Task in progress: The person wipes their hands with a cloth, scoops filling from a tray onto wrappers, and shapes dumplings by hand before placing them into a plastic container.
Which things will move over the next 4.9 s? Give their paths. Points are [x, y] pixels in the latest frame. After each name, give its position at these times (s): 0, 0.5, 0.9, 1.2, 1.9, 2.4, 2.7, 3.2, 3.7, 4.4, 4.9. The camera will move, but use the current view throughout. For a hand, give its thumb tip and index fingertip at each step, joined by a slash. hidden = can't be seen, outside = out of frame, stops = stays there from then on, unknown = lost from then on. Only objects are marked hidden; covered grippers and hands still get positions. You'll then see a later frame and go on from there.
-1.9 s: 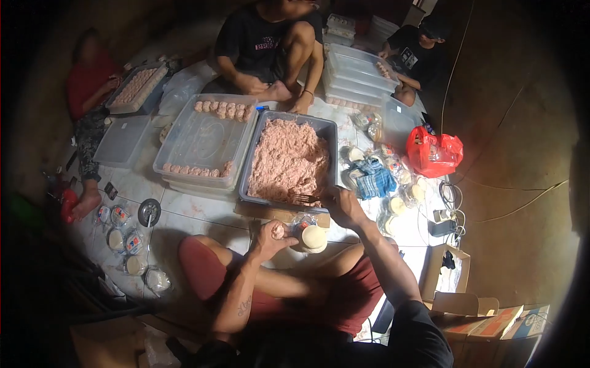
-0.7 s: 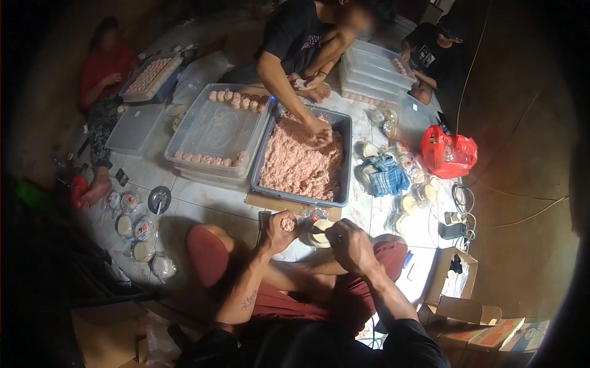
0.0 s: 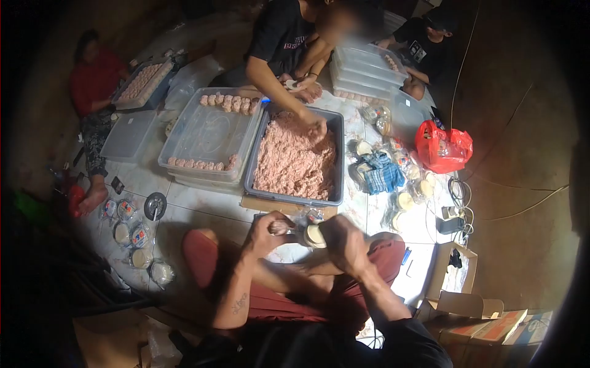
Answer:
metal fork: [297, 230] [312, 190] [335, 181] [331, 185] [324, 192] [301, 207] [297, 224] [296, 224] [334, 224] [347, 212] [354, 212]
meat-filled dumpling: [277, 227] [276, 226] [282, 228] [280, 231] [283, 229] [276, 226] [277, 225] [280, 223] [249, 195] [233, 171] [225, 158]
left hand: [301, 234]/[291, 227] [294, 236]/[283, 230] [299, 238]/[288, 229] [296, 238]/[283, 229] [300, 237]/[290, 229] [296, 234]/[286, 228] [294, 228]/[282, 227] [296, 229]/[288, 225] [266, 201]/[255, 192] [246, 137]/[226, 155] [302, 180]/[299, 178]
right hand: [326, 229]/[325, 229] [321, 188]/[321, 186] [350, 185]/[349, 183] [336, 182]/[337, 179] [334, 191]/[338, 186] [314, 212]/[313, 208] [315, 232]/[315, 232] [314, 236]/[310, 233] [334, 226]/[335, 226] [352, 220]/[353, 223] [356, 223]/[355, 224]

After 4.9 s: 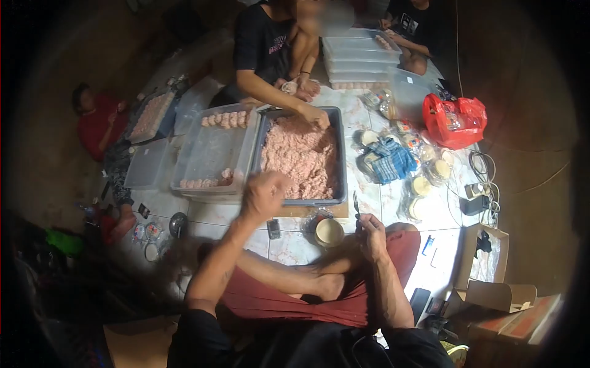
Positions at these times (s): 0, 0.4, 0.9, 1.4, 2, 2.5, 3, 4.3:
metal fork: [357, 208] [351, 212] [332, 186] [331, 165] [325, 175] [319, 187] [315, 192] [289, 229]
meat-filled dumpling: hidden hidden hidden hidden hidden [308, 227] [293, 208] [278, 236]
left hand: [286, 186]/[284, 183] [327, 242]/[327, 238] [321, 242]/[324, 232] [311, 231]/[303, 226] [307, 222]/[296, 211] [314, 230]/[311, 222] [259, 199]/[291, 192] [252, 219]/[285, 217]
right hand: [361, 219]/[360, 219] [358, 218]/[354, 220] [340, 188]/[342, 184] [335, 161]/[339, 160] [324, 173]/[325, 170] [324, 185]/[326, 180] [327, 195]/[323, 189] [313, 241]/[302, 233]

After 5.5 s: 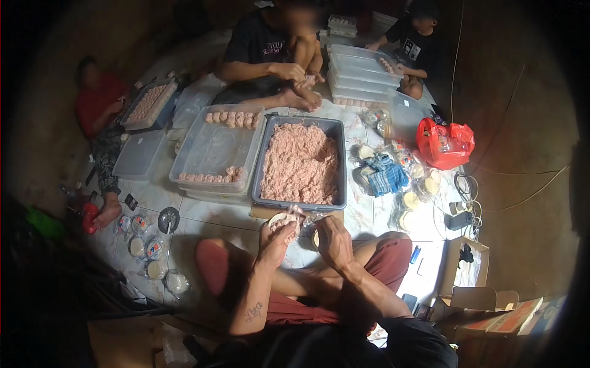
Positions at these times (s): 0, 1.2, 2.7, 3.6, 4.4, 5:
metal fork: [306, 219] [321, 207] [323, 213] [313, 236] [326, 235] [322, 242]
meat-filled dumpling: [283, 225] [282, 224] [294, 232] [296, 235] [282, 230] [282, 230]
left hand: [293, 224]/[291, 209] [259, 211]/[290, 207] [309, 235]/[306, 225] [318, 242]/[303, 231] [309, 240]/[294, 224] [309, 242]/[296, 227]
right hand: [324, 227]/[322, 224] [332, 215]/[331, 211] [328, 221]/[323, 222] [316, 250]/[312, 247] [329, 247]/[323, 245] [326, 251]/[322, 250]

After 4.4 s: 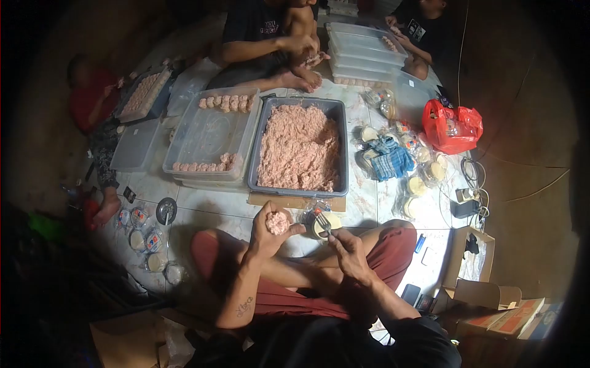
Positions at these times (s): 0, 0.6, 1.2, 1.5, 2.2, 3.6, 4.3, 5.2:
metal fork: [325, 226] [320, 234] [315, 231] [327, 217] [312, 186] [296, 233] [295, 226] [355, 217]
meat-filled dumpling: [277, 222] [277, 222] [280, 223] [285, 227] [292, 228] [285, 226] [280, 224] [202, 145]
left hand: [306, 233]/[290, 215] [306, 235]/[292, 218] [308, 240]/[294, 221] [302, 243]/[294, 230] [305, 240]/[295, 232] [300, 233]/[289, 224] [298, 228]/[290, 221] [209, 150]/[205, 145]
right hand: [328, 239]/[322, 236] [325, 243]/[321, 242] [328, 244]/[325, 238] [343, 223]/[336, 217] [324, 184]/[324, 183] [319, 236]/[316, 233] [323, 235]/[321, 230] [359, 227]/[360, 230]

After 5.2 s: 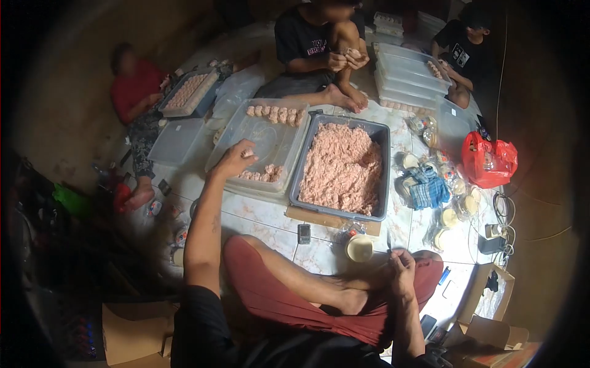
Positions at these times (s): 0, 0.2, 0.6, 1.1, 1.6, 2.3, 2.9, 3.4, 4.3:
metal fork: [389, 244] [390, 240] [388, 241] [386, 245] [315, 237] [378, 187] [374, 199] [373, 179] [371, 215]
meat-filled dumpling: [248, 153] [258, 166] stops
left hand: [256, 159]/[251, 153] [269, 157]/[261, 159] [277, 149]/[260, 160] [226, 172]/[274, 152] [270, 216]/[323, 200] [357, 260]/[361, 248] [363, 251]/[364, 241] [357, 243]/[355, 233] [335, 225]/[345, 217]
right hand: [392, 253]/[392, 257] [394, 251]/[393, 253] [392, 250]/[391, 252] [388, 252]/[388, 254] [335, 249]/[335, 245] [380, 186]/[382, 185] [377, 199]/[378, 196] [374, 178]/[378, 178] [379, 218]/[379, 214]

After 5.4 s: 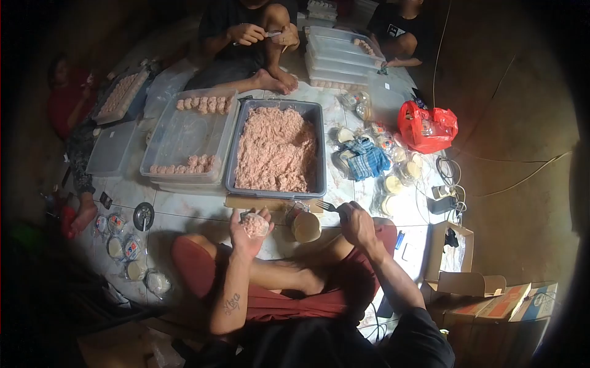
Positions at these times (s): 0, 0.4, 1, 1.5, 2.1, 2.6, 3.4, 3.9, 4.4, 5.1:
metal fork: [330, 208] [321, 205] [321, 207] [316, 210] [287, 223] [287, 231] [291, 220] [296, 221] [306, 212] [305, 213]
meat-filled dumpling: [255, 225] [265, 227] [269, 227] [266, 226] [270, 230] [270, 221] [267, 223] [268, 230] stops
left hand: [234, 210]/[257, 208] [249, 214]/[268, 220] [251, 211]/[270, 213] [242, 211]/[269, 209] [244, 207]/[283, 211] [242, 207]/[275, 205] [237, 209]/[272, 207] [244, 211]/[272, 212] [247, 212]/[273, 216] [250, 210]/[279, 213]
right hand: [342, 215]/[338, 211] [324, 209]/[323, 209] [326, 211]/[323, 205] [326, 213]/[318, 205] [305, 232]/[291, 221] [300, 241]/[293, 229] [306, 238]/[295, 227] [311, 229]/[307, 219] [319, 223]/[314, 217] [317, 227]/[315, 215]

